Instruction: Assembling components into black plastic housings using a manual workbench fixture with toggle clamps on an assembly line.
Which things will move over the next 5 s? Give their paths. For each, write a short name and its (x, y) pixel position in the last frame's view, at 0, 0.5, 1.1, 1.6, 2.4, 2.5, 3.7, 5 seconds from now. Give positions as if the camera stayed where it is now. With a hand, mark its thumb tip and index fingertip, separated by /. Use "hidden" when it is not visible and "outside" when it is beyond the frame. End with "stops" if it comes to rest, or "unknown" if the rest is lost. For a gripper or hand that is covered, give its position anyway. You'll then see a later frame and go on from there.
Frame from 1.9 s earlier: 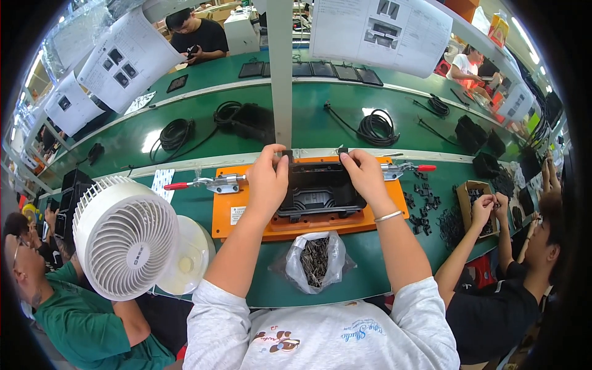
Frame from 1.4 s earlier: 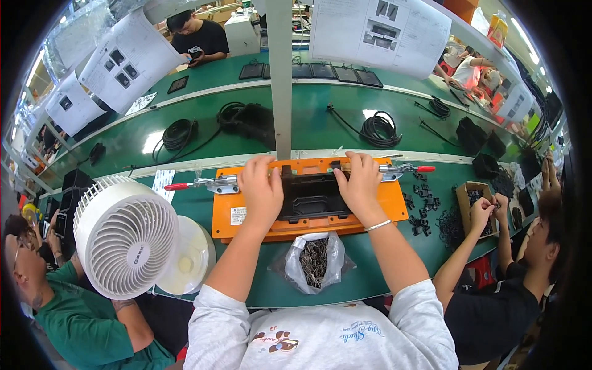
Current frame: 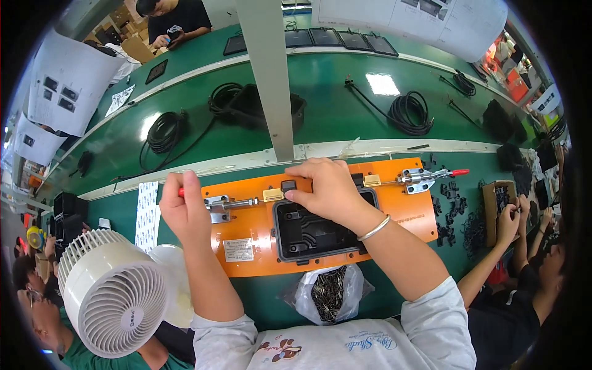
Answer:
black plastic housing: (324, 225) (325, 227) (324, 225) (322, 226) (320, 226) (321, 226) (325, 225) (365, 227)
red-handled toggle clamp lever: (187, 193) (195, 196) (208, 193) (190, 191) (208, 190) (209, 190) (161, 215) (161, 215)
left hand: (186, 171)/(192, 192) (199, 174)/(203, 194) (216, 174)/(215, 192) (194, 171)/(197, 191) (214, 172)/(213, 189) (215, 173)/(213, 189) (256, 204)/(239, 206) (317, 300)/(283, 306)
right hand: (290, 196)/(291, 174) (291, 195)/(290, 174) (291, 193)/(291, 175) (295, 190)/(291, 172) (293, 186)/(298, 182) (294, 187)/(299, 183) (322, 176)/(330, 160) (414, 206)/(410, 193)

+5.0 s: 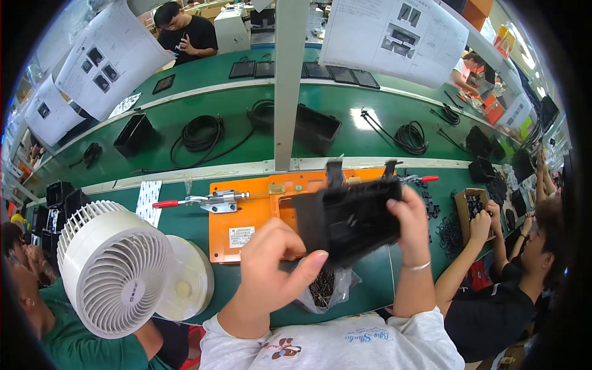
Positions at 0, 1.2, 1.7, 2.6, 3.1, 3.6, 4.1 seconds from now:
black plastic housing: (352, 220) (402, 125) stops
black plastic housing: (314, 129) (343, 114) (361, 199) (327, 214) stops
left hand: (323, 253)/(296, 261) (307, 231)/(289, 219) (339, 236)/(306, 172) (239, 178)/(252, 164) (238, 182)/(248, 168) (242, 182)/(257, 170) (263, 187)/(273, 173)
right hand: (391, 200)/(387, 190) (342, 115)/(344, 116) (394, 263)/(370, 203) (332, 246)/(339, 233) (360, 231)/(368, 212) (413, 214)/(419, 213) (446, 206)/(438, 206)

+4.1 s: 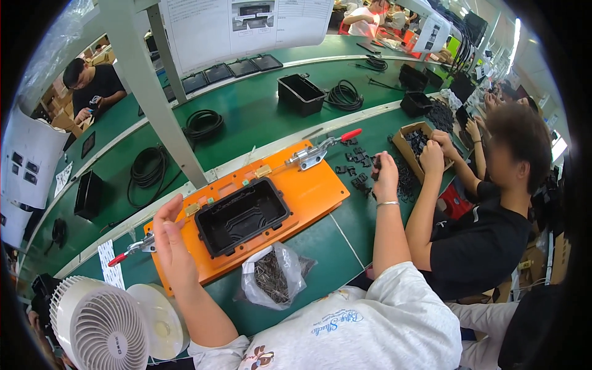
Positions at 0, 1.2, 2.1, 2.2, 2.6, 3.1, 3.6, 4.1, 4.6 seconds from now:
black latch clip with wire loop: (377, 162) hidden (300, 232) (298, 233) (290, 227) (283, 241) (283, 234) (275, 171) (255, 173)
black latch clip with wire loop: hidden hidden (270, 237) (268, 237) (253, 227) (243, 227) (233, 227) (222, 228) (198, 221)
left hand: (166, 219)/(176, 200) (261, 238)/(254, 228) (283, 241)/(281, 245) (283, 243)/(279, 244) (251, 223)/(270, 227) (277, 241)/(288, 248) (275, 241)/(278, 239) (226, 223)/(229, 206) (208, 222)/(196, 196)
right hand: (384, 152)/(376, 156) (310, 198)/(317, 182) (277, 243)/(278, 235) (278, 244)/(278, 238) (301, 231)/(289, 193) (292, 242)/(258, 209) (288, 237)/(279, 228) (276, 177)/(271, 165) (256, 174)/(256, 168)

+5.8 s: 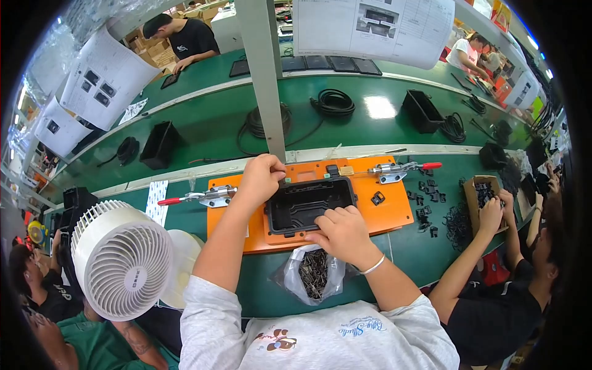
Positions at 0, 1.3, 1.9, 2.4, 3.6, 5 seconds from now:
red-handled toggle clamp lever: (174, 201) (174, 201) (174, 201) (174, 201) (174, 201) (161, 193)
red-handled toggle clamp lever: (427, 166) (427, 166) (427, 166) (427, 166) (437, 160) (386, 161)
left hand: (282, 175)/(281, 172) (307, 273)/(310, 268) (257, 188)/(255, 184) (267, 193)/(261, 176) (336, 188)/(333, 163) (156, 179)/(154, 185)
right hand: (310, 238)/(322, 228) (341, 229)/(342, 225) (352, 177)/(352, 163) (348, 180)/(350, 165) (451, 140)/(444, 146) (280, 191)/(282, 167)

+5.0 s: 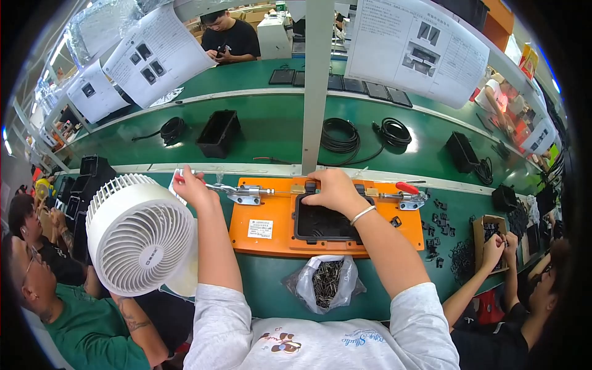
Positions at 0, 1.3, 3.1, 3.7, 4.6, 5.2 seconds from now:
black plastic housing: (331, 219) (334, 218) (341, 215) (350, 222) (349, 225) (371, 235)
red-handled toggle clamp lever: (190, 179) (205, 187) stops
black latch clip with wire loop: hidden hidden hidden (386, 188) (390, 196) (410, 236)
black latch clip with wire loop: (310, 187) (315, 186) (316, 180) (328, 177) (324, 196) (320, 213)
left hand: (188, 164)/(183, 170) (276, 185)/(257, 178) (304, 213)/(285, 216) (312, 224)/(286, 225) (324, 249)/(300, 251) (325, 226)/(320, 212)
right hand: (307, 201)/(313, 178) (316, 195)/(321, 171) (377, 209)/(389, 214) (391, 211)/(404, 214) (390, 215)/(392, 208) (413, 256)/(428, 269)

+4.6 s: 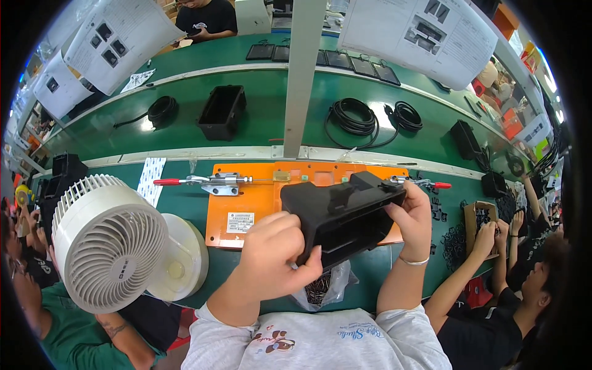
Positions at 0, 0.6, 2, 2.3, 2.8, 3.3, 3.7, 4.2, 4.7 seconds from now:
black plastic housing: (342, 219) (369, 233) (377, 244) (375, 248) (384, 247) (362, 264) (364, 274) (361, 278) (349, 252)
black latch clip with wire loop: (390, 188) (414, 236) (406, 296) (402, 302) (436, 292) (417, 227) (410, 227) (404, 226) (392, 209)
black latch clip with wire loop: (311, 186) (308, 207) (305, 227) (305, 228) (313, 259) (315, 235) (315, 241) (312, 241) (294, 207)
left hand: (316, 252)/(288, 259) (315, 223)/(307, 206) (313, 247)/(307, 223) (314, 250)/(308, 223) (326, 264)/(317, 234) (308, 264)/(303, 251) (303, 271)/(302, 259) (301, 273)/(302, 261) (287, 237)/(283, 228)
right hand: (385, 205)/(388, 197) (415, 254)/(432, 269) (401, 306)/(420, 315) (397, 310)/(416, 320) (416, 308)/(431, 304) (421, 251)/(441, 254) (424, 251)/(440, 246) (422, 247)/(437, 243) (395, 222)/(415, 227)

